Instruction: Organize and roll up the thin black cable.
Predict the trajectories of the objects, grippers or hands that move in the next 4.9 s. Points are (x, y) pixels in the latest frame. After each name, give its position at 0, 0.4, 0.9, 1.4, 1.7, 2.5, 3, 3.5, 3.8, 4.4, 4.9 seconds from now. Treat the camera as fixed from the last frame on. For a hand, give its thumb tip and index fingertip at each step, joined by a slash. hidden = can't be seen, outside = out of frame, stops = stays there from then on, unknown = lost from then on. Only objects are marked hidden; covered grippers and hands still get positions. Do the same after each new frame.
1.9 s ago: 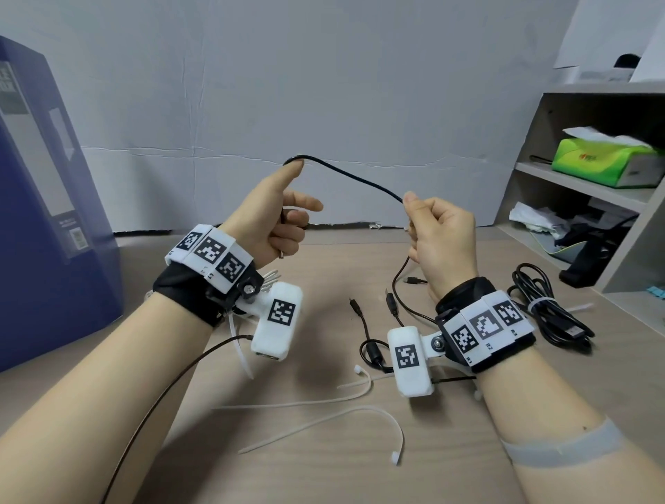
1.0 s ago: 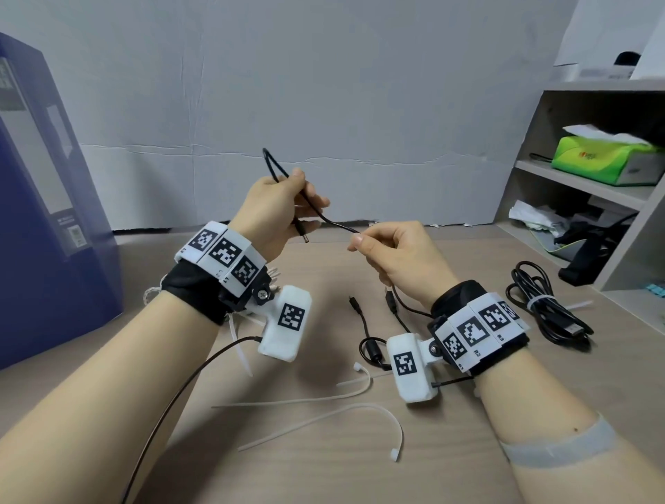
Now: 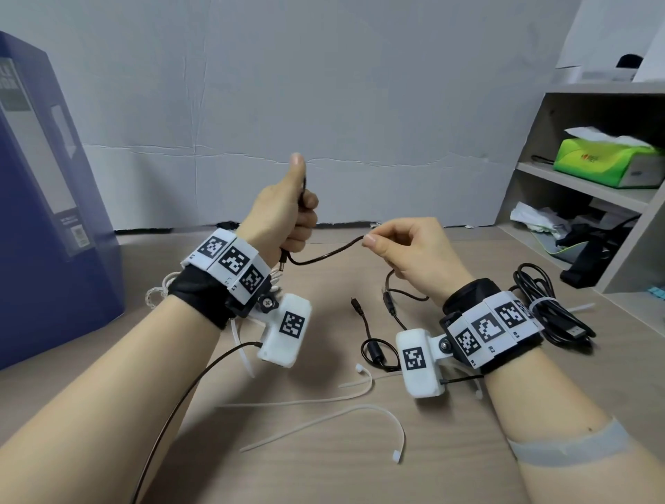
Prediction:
thin black cable: (301, 255) (328, 269) (342, 249) (324, 215) (317, 205) (343, 205) (324, 197) (271, 197) (302, 208) (347, 219) (295, 197)
left hand: (302, 151)/(305, 201) (363, 207)/(354, 247) (370, 259)/(374, 243) (323, 222)/(333, 234) (320, 212)/(323, 222) (377, 194)/(342, 231) (329, 191)/(338, 209) (265, 152)/(283, 173) (310, 174)/(316, 200) (361, 210)/(353, 245) (292, 162)/(303, 192)
right hand: (366, 237)/(368, 246) (344, 261)/(346, 270) (349, 261)/(377, 261) (377, 231)/(373, 233) (381, 226)/(379, 242) (362, 231)/(355, 246) (355, 240)/(352, 259) (351, 249)/(357, 264) (353, 249)/(364, 257) (347, 248)/(357, 255) (370, 240)/(368, 243)

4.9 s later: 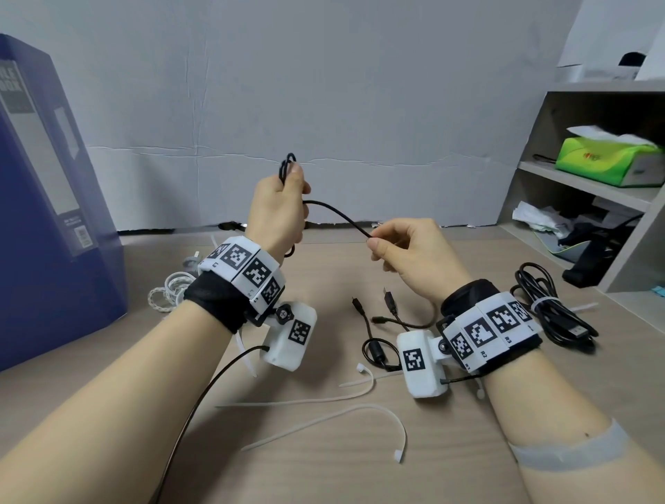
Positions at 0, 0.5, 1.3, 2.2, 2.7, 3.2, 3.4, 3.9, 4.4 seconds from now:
thin black cable: (296, 197) (331, 196) (284, 209) (344, 236) (315, 227) (338, 237) (342, 238) (349, 237) (355, 225)
left hand: (293, 163)/(304, 192) (375, 186)/(340, 217) (286, 174)/(288, 201) (366, 208)/(365, 243) (327, 189)/(334, 213) (360, 210)/(356, 239) (362, 215)/(353, 243) (376, 196)/(347, 237) (408, 244)/(361, 190)
right hand: (372, 239)/(370, 243) (374, 226)/(371, 241) (356, 243)/(350, 247) (355, 237)/(356, 249) (354, 247)/(347, 253) (335, 282)/(339, 296) (338, 276)/(349, 293) (359, 236)/(367, 244) (369, 206)/(360, 217)

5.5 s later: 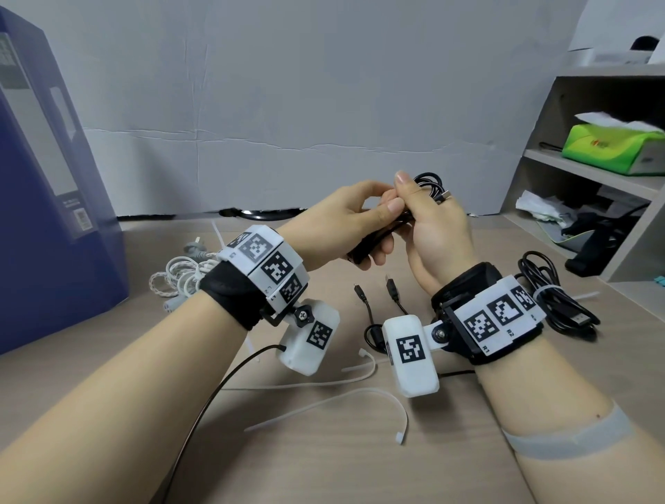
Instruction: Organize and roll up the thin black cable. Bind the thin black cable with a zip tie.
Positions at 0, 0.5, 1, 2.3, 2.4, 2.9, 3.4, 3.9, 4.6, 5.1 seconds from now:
thin black cable: (400, 218) (395, 218) (389, 213) (342, 143) (342, 142) (355, 183) (363, 194) (370, 243) (373, 234) (376, 236)
white zip tie: (315, 383) (315, 383) (315, 383) (364, 291) (380, 249) (365, 196) (358, 208) (383, 252) (387, 233) (391, 212)
left hand: (400, 202)/(400, 202) (393, 208)/(366, 244) (392, 222)/(376, 243) (346, 151)/(347, 178) (346, 151)/(346, 178) (359, 193)/(363, 196) (360, 202)/(369, 215) (379, 248)/(362, 177) (365, 243)/(383, 221) (366, 240)/(395, 204)
right hand: (399, 174)/(386, 208) (392, 207)/(406, 232) (386, 208)/(394, 221) (372, 267)/(379, 275) (388, 244)/(392, 247) (390, 205)/(390, 199) (388, 212)/(386, 204) (386, 224)/(394, 207) (401, 215)/(399, 198) (404, 215)/(396, 203)

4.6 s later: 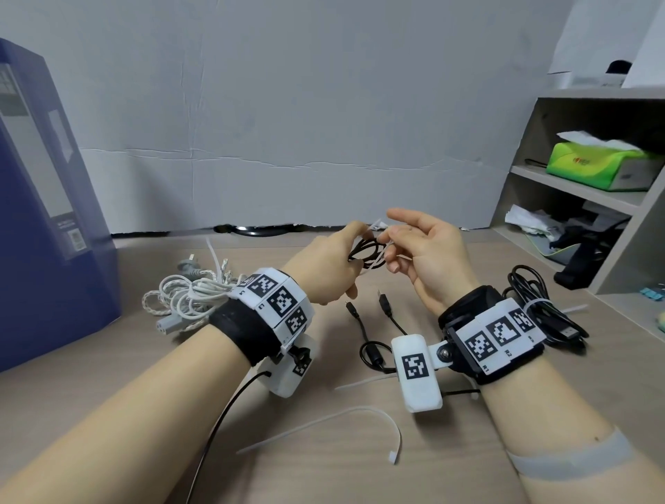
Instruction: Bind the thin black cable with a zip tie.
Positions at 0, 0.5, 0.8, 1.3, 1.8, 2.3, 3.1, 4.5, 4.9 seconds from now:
thin black cable: (365, 250) (368, 252) (368, 254) (366, 262) (362, 252) (359, 247) (366, 257) (358, 241) (363, 232)
white zip tie: (378, 249) (381, 229) (380, 230) (374, 246) (375, 242) (372, 251) (369, 252) (383, 285) (384, 278)
left hand: (357, 260)/(374, 237) (358, 257)/(386, 221) (358, 259)/(384, 219) (364, 260)/(376, 236) (368, 256)/(372, 244) (360, 245)/(365, 261) (387, 233)/(374, 266) (356, 255)/(381, 243) (351, 246)/(372, 243)
right hand: (391, 232)/(389, 216) (395, 232)/(386, 221) (393, 234)/(383, 224) (379, 241)/(375, 227) (382, 230)/(380, 225) (373, 236)/(380, 230) (380, 224)/(386, 232) (359, 243)/(358, 267) (360, 246)/(378, 268)

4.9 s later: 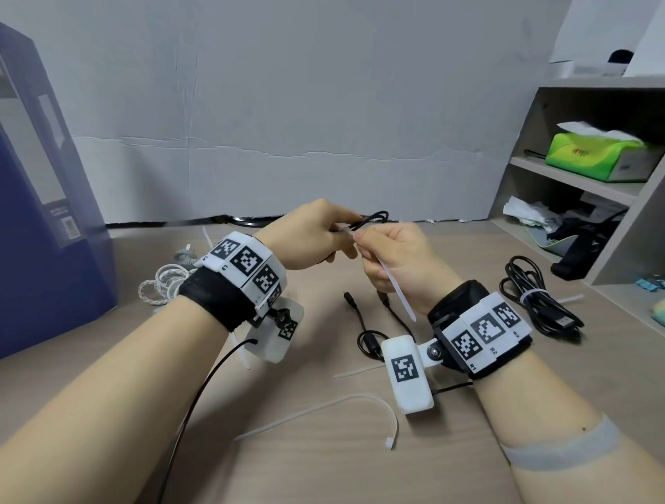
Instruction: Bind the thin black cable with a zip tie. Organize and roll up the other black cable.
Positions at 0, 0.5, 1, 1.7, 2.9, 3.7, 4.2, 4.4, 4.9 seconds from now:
thin black cable: (362, 221) (356, 208) (368, 215) (373, 215) hidden hidden hidden hidden (456, 267)
white zip tie: (382, 266) (383, 257) (396, 267) (408, 264) (467, 236) stops
short black cable with ferrite bead: (371, 343) (371, 343) (371, 343) (371, 343) (373, 298) (358, 228) (351, 231) (351, 239) (354, 257)
left hand: (349, 235)/(370, 233) (349, 220)/(366, 221) (351, 226)/(365, 237) (359, 245)/(378, 226) (369, 301)/(364, 293) (348, 208)/(352, 217) (343, 208)/(343, 220) (344, 216)/(345, 226) (344, 235)/(346, 248)
right hand: (358, 235)/(376, 257) (361, 232)/(375, 254) (362, 231)/(380, 252) (375, 220)/(374, 242) (377, 257)/(372, 263) (365, 229)/(362, 235) (360, 235)/(359, 238) (360, 236)/(364, 227) (340, 253)/(348, 264)

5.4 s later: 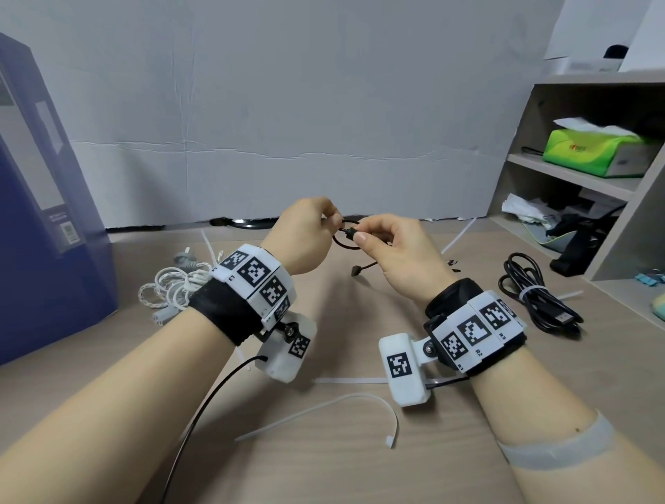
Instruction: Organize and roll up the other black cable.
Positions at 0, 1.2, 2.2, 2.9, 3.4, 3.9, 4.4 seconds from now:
short black cable with ferrite bead: (349, 235) (347, 229) (345, 228) (361, 218) (340, 193) (332, 181) (320, 206)
left hand: (336, 212)/(336, 223) (335, 210)/(337, 225) (339, 211)/(341, 219) (314, 202)/(326, 208) (334, 196)/(335, 186) (306, 182)/(309, 205) (340, 200)/(310, 189)
right hand: (355, 234)/(352, 233) (349, 238)/(350, 241) (346, 233)/(347, 240) (385, 198)/(379, 208) (368, 212)/(367, 213) (403, 199)/(397, 204) (353, 246)/(349, 253)

